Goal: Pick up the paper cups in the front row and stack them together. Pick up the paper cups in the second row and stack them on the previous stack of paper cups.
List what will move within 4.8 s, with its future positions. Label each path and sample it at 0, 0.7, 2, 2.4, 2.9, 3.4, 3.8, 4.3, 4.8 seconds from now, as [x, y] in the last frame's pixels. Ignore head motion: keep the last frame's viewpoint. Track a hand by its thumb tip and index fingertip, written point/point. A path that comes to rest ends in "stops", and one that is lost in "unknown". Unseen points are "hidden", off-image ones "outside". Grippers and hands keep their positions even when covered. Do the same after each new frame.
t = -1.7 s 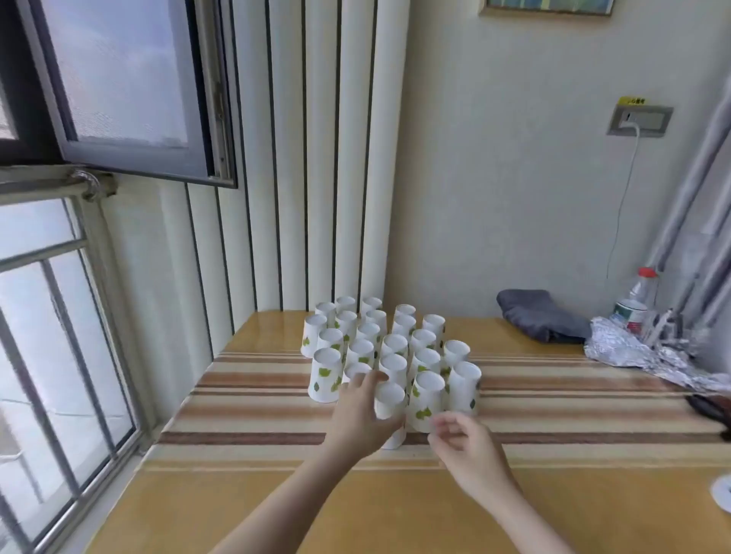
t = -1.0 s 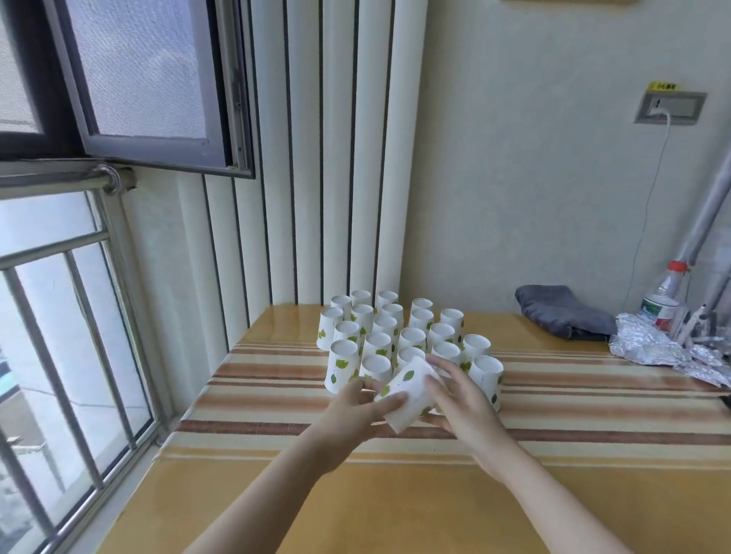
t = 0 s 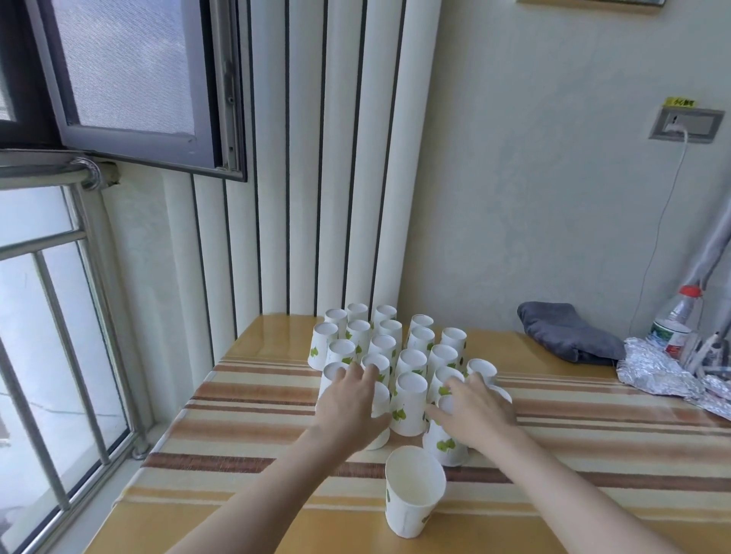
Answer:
white paper cup with green leaves: [375, 416] [370, 425] [406, 471] hidden hidden hidden hidden hidden hidden
white paper cup with green leaves: [445, 434] [470, 436] [437, 443] [419, 469] [419, 479] [419, 479] [419, 479] hidden hidden
white paper cup with green leaves: [332, 380] [332, 380] [332, 380] [332, 380] [342, 392] [307, 392] [402, 407] [422, 463] [422, 489]
white paper cup with green leaves: [498, 400] [498, 400] [498, 400] [498, 400] [487, 416] [483, 410] [492, 436] [491, 415] [437, 420]
left hand: [389, 407]/[373, 369] [368, 427]/[353, 377] [455, 487]/[433, 422] [338, 408]/[322, 361] [356, 395]/[341, 359] [320, 399]/[297, 364] [423, 422]/[396, 383] [441, 500]/[415, 406] [427, 494]/[400, 401]
right hand: [426, 400]/[445, 383] [461, 435]/[491, 409] [414, 445]/[439, 379] [402, 476]/[417, 419] [476, 402]/[491, 375] [475, 403]/[511, 402] [496, 429]/[482, 424] [479, 428]/[510, 388] [424, 452]/[451, 392]

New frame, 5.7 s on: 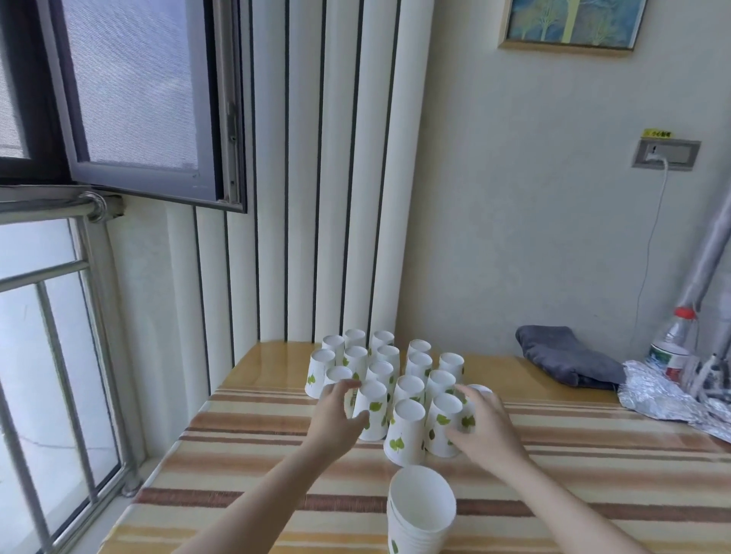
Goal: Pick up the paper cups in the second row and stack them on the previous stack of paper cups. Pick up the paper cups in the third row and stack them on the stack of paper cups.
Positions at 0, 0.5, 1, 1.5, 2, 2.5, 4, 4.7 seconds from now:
white paper cup with green leaves: [444, 425] [443, 415] [423, 413] [422, 492] [421, 500] [421, 500] hidden hidden
white paper cup with green leaves: [480, 395] [480, 395] [480, 395] [475, 414] [453, 383] [431, 426] [419, 496] [419, 496]
white paper cup with green leaves: [370, 410] [370, 410] [370, 410] [370, 410] [370, 410] hidden [371, 413] [369, 391]
white paper cup with green leaves: [405, 432] [405, 432] [405, 432] [405, 432] [405, 432] hidden [411, 435] [472, 410]
left hand: [366, 408]/[361, 381] [381, 410]/[378, 379] [446, 379]/[418, 354] [436, 516]/[426, 435] [397, 404]/[387, 381] [459, 418]/[429, 356] [381, 417]/[382, 383] [395, 413]/[368, 355]
right hand: [446, 423]/[452, 386] [439, 418]/[449, 396] [471, 392]/[470, 401] [457, 418]/[473, 371] [453, 377]/[475, 374] [430, 468]/[450, 395] [404, 430]/[420, 406] [466, 408]/[490, 378]

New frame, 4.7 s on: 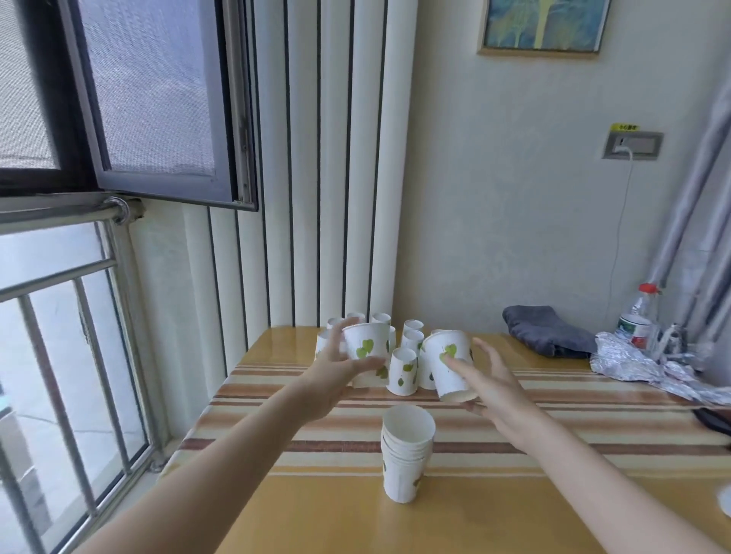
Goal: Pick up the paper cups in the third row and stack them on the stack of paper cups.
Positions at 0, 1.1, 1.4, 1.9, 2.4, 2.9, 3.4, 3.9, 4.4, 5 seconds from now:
white paper cup with green leaves: [367, 348] [409, 430] hidden hidden hidden hidden hidden hidden hidden hidden
white paper cup with green leaves: [451, 366] [443, 364] [411, 392] [410, 426] [410, 426] [410, 426] [410, 426] hidden hidden hidden
white paper cup with green leaves: [341, 360] [341, 360] [341, 360] [341, 360] [344, 364] [344, 370] [343, 342] [358, 336] [410, 377] [407, 412]
white paper cup with green leaves: [402, 371] [402, 371] [402, 371] [402, 371] [402, 370] [401, 370] [440, 351] [408, 395] [406, 434] hidden
left hand: [387, 364]/[366, 323] [419, 423]/[399, 377] [377, 386]/[375, 368] [381, 381]/[384, 375] [361, 360]/[349, 331] [352, 371]/[341, 341] [352, 341]/[330, 338] [373, 346]/[345, 309] [422, 391]/[401, 340] [430, 415]/[405, 365]
right hand: [442, 359]/[465, 339] [425, 382]/[454, 332] [398, 418]/[418, 360] [416, 393]/[416, 372] [397, 364]/[400, 337] [397, 369]/[412, 348] [434, 348]/[447, 345] [392, 417]/[418, 364] [409, 448]/[441, 369] [408, 460]/[431, 372]

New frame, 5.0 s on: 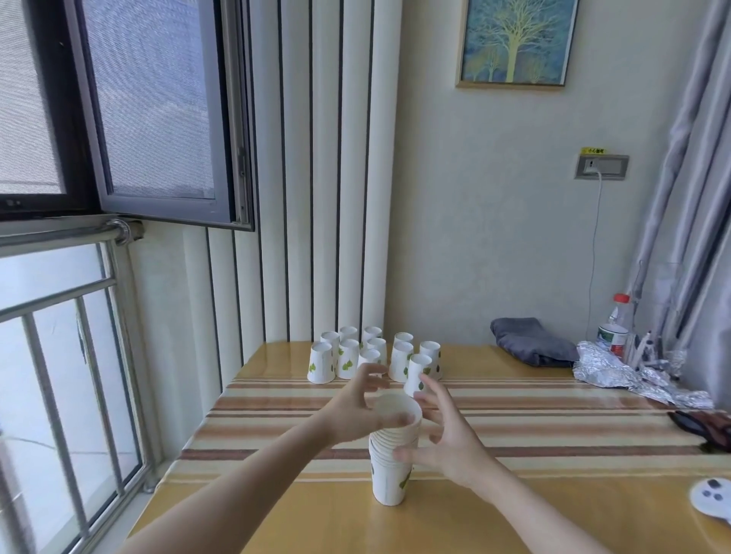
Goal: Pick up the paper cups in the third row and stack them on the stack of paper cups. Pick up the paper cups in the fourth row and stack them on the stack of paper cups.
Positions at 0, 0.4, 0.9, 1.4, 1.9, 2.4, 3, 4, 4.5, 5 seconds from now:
white paper cup with green leaves: [321, 362] [323, 363] [325, 364] [324, 377] [340, 343] [354, 342] [394, 391] [398, 411] [400, 421] [400, 421]
white paper cup with green leaves: [418, 372] [418, 372] [414, 372] [432, 387] [431, 348] [398, 393] hidden hidden hidden hidden
white paper cup with green leaves: [369, 360] [369, 360] [369, 360] [369, 360] [369, 360] hidden hidden [371, 377] [390, 348] [401, 366]
left hand: [412, 414]/[391, 370] [344, 350]/[335, 339] [335, 357]/[318, 335] [328, 366]/[311, 349] [343, 341]/[333, 349] [365, 359]/[335, 316] [407, 417]/[385, 357] [383, 368]/[372, 342] [391, 338]/[372, 333] [341, 340]/[335, 343]
right hand: [392, 456]/[414, 376] [418, 359]/[425, 343] [404, 365]/[409, 343] [425, 386]/[448, 375] [426, 342]/[446, 330] [382, 411]/[404, 362] [400, 434]/[426, 363] [406, 358]/[409, 345] [405, 328]/[403, 333] [391, 348]/[386, 315]

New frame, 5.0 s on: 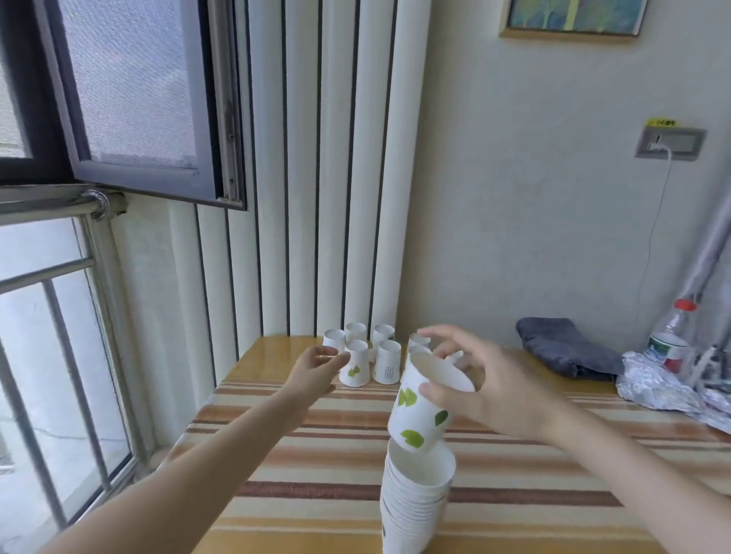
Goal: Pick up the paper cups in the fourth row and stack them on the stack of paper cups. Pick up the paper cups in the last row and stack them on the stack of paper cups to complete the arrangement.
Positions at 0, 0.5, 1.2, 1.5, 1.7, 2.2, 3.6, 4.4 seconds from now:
white paper cup with green leaves: [427, 400] [420, 455] [420, 455] [420, 455] [420, 455] [420, 455] hidden hidden
white paper cup with green leaves: [355, 363] [355, 363] [358, 368] [360, 352] [360, 341] [397, 325] [421, 454] hidden
white paper cup with green leaves: [418, 365] [418, 365] [415, 369] [419, 354] [434, 345] [472, 367] hidden hidden
left hand: [349, 353]/[341, 355] [364, 352]/[357, 341] [363, 364]/[365, 337] [366, 355]/[346, 335] [370, 342]/[343, 331] [421, 347]/[396, 287] [336, 352]/[314, 332] [342, 343]/[325, 328]
right hand: [419, 389]/[413, 338] [421, 336]/[422, 344] [411, 366]/[409, 345] [414, 352]/[432, 340] [431, 338]/[452, 337] [451, 373]/[472, 299] [463, 362]/[479, 341] [446, 362]/[460, 352]

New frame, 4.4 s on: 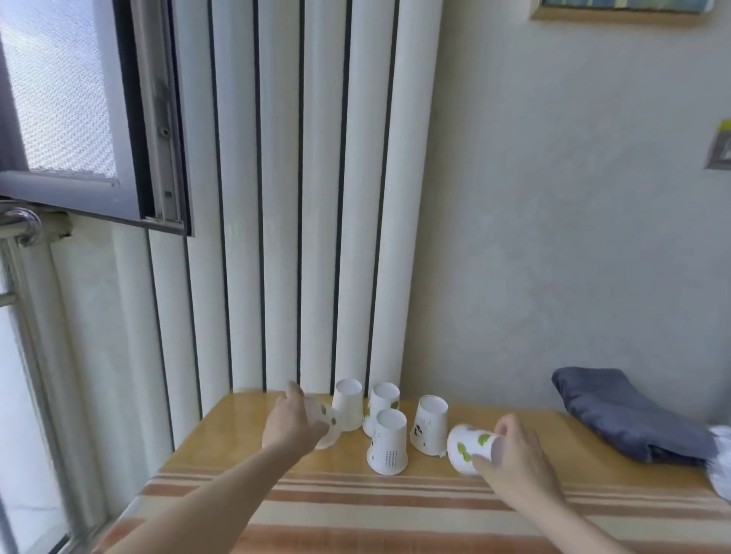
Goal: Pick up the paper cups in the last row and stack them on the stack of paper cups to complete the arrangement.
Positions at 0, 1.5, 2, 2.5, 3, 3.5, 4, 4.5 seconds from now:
white paper cup with green leaves: [320, 424] [436, 537] outside outside outside outside hidden hidden
white paper cup with green leaves: [475, 450] outside hidden hidden hidden hidden hidden hidden
white paper cup with printed text: [388, 441] [388, 441] [388, 441] [394, 443] [372, 432] [416, 409] outside hidden
white paper cup with panda print: [429, 425] [429, 425] [429, 425] [430, 427] [452, 435] [576, 452] outside outside
left hand: [325, 418]/[303, 395] outside/[417, 512] [386, 456]/[366, 420] [406, 455]/[402, 400] [383, 438]/[350, 420] [476, 504]/[397, 366] outside outside/[335, 524]

